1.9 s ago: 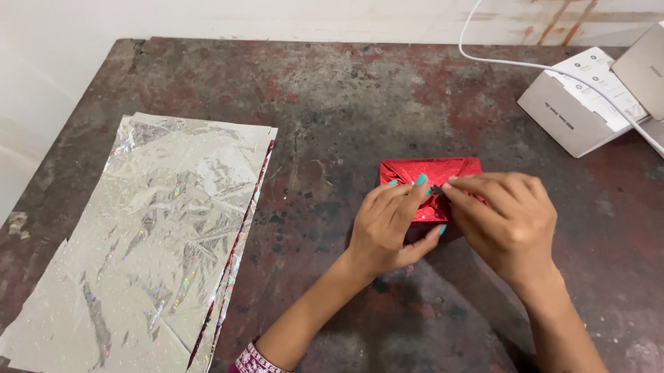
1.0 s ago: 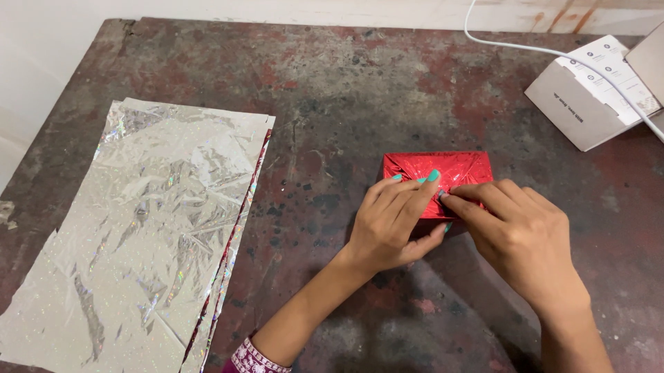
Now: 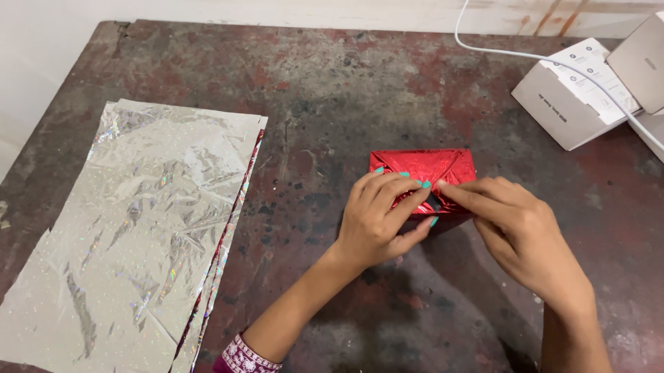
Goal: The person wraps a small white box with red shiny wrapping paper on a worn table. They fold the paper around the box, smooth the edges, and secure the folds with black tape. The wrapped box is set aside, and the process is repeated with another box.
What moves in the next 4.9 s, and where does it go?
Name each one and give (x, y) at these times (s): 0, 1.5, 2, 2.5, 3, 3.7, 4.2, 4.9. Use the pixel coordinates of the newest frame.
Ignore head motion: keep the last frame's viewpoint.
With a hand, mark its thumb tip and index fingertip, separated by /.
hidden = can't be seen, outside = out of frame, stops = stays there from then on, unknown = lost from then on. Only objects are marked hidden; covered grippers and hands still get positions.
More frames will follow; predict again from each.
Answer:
red foil-wrapped box: (422, 186) (424, 180) (423, 182) (422, 205) (433, 208) (433, 196) (315, 92) (349, 19)
piece of black tape: (434, 202) hidden hidden (430, 200) (440, 201) (478, 192) hidden hidden
left hand: (429, 217)/(427, 188) (429, 216)/(423, 187) (428, 217)/(422, 183) (404, 207)/(369, 136) (377, 239)/(373, 155) (393, 234)/(382, 160) (308, 133)/(307, 79) (338, 51)/(345, 19)
right hand: (474, 216)/(445, 185) (466, 218)/(433, 197) (456, 216)/(430, 193) (426, 234)/(462, 129) (458, 234)/(474, 135) (475, 215)/(478, 137) (377, 125)/(384, 97) (329, 122)/(338, 95)

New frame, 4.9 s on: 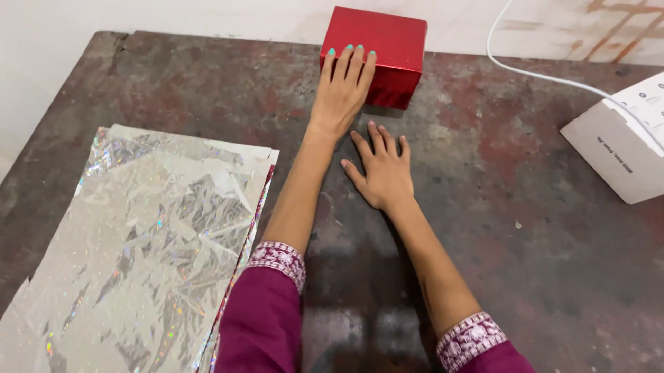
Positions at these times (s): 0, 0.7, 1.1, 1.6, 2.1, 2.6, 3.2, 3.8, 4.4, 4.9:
red and silver wrapping sheet: (140, 254) (140, 254) (140, 254) (140, 254) (140, 254) (119, 275) (125, 278) (350, 240) (423, 257) (421, 259)
left hand: (358, 83)/(368, 51) (365, 68)/(375, 40) (364, 75)/(385, 41) (358, 98)/(375, 56) (257, 264)/(238, 226) (189, 310)/(173, 293) (209, 325)/(206, 314) (395, 336)/(398, 300) (412, 339)/(396, 272) (410, 347)/(395, 279)
right hand: (345, 164)/(356, 132) (343, 165)/(353, 132) (343, 164)/(354, 132) (340, 169)/(352, 136) (328, 201)/(326, 180) (246, 338)/(241, 317) outside/(238, 326) (467, 277)/(474, 258) (521, 283)/(544, 253) (449, 313)/(463, 263)

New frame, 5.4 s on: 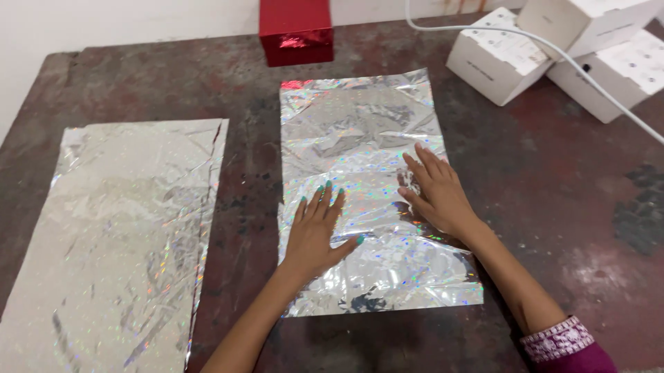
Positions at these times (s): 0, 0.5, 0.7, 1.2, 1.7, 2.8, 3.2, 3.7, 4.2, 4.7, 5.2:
white cardboard box: (581, 23) (581, 23) (581, 23) (597, 7) (533, 38) (371, 179) (383, 182) (388, 186) (384, 190) stops
left hand: (359, 239)/(340, 193) (431, 207)/(427, 155) (458, 178)/(454, 134) (462, 173)/(452, 128) (463, 166)/(447, 119) (310, 208)/(309, 184) (346, 243)/(315, 184) (346, 242)/(325, 196) (345, 243)/(326, 197) stops
right hand: (402, 192)/(407, 157) (517, 114)/(546, 60) (570, 81)/(590, 24) (599, 37)/outside (531, 89)/(543, 37) (398, 224)/(414, 172) (407, 225)/(426, 174) (412, 229)/(426, 177) (412, 233)/(425, 182) (411, 233)/(427, 183) (410, 234)/(434, 180)

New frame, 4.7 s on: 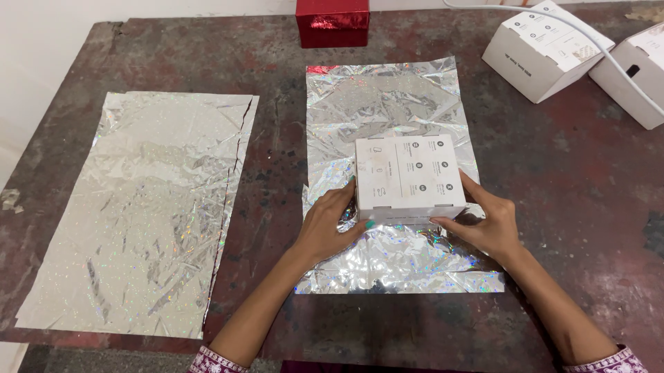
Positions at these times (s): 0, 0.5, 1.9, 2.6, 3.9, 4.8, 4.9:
red and silver wrapping sheet: (390, 176) (390, 176) (390, 176) (390, 176) (393, 175) (391, 148) (392, 148)
left hand: (367, 224)/(353, 177) (367, 223)/(353, 178) (367, 223)/(353, 179) (367, 223)/(353, 179) (394, 308)/(398, 266) (372, 228)/(369, 222) (371, 225)/(370, 218)
right hand: (436, 218)/(458, 168) (435, 219)/(466, 165) (433, 219)/(454, 171) (434, 220)/(453, 169) (430, 293)/(428, 283) (449, 228)/(448, 219) (456, 216)/(456, 206)

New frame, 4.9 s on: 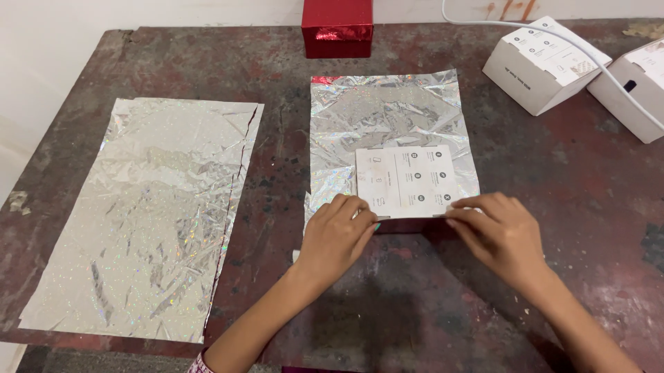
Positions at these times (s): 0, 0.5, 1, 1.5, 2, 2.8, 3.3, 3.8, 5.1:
left hand: (371, 229)/(370, 223) (369, 215)/(368, 211) (357, 220)/(345, 199) (316, 193)/(313, 180) (411, 250)/(408, 214) (410, 230)/(412, 204) (385, 222)/(375, 181) (405, 246)/(397, 201) (407, 239)/(400, 203)
right hand: (454, 222)/(454, 213) (454, 210)/(455, 201) (454, 207)/(456, 201) (451, 206)/(453, 200) (451, 205)/(455, 198) (435, 224)/(429, 201) (442, 213)/(431, 201) (442, 218)/(431, 199) (410, 167)/(405, 147)

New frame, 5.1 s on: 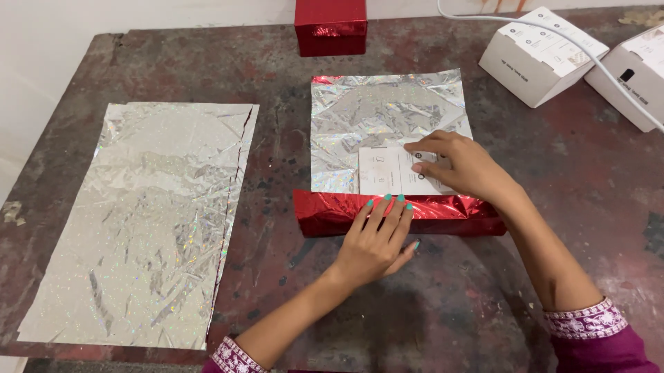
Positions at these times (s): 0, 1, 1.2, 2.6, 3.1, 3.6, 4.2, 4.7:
red and silver wrapping sheet: (392, 153) (391, 155) (392, 154) (414, 151) stops
right hand: (414, 170)/(409, 149) (431, 209)/(411, 148) (433, 196)/(418, 148) outside outside outside outside outside

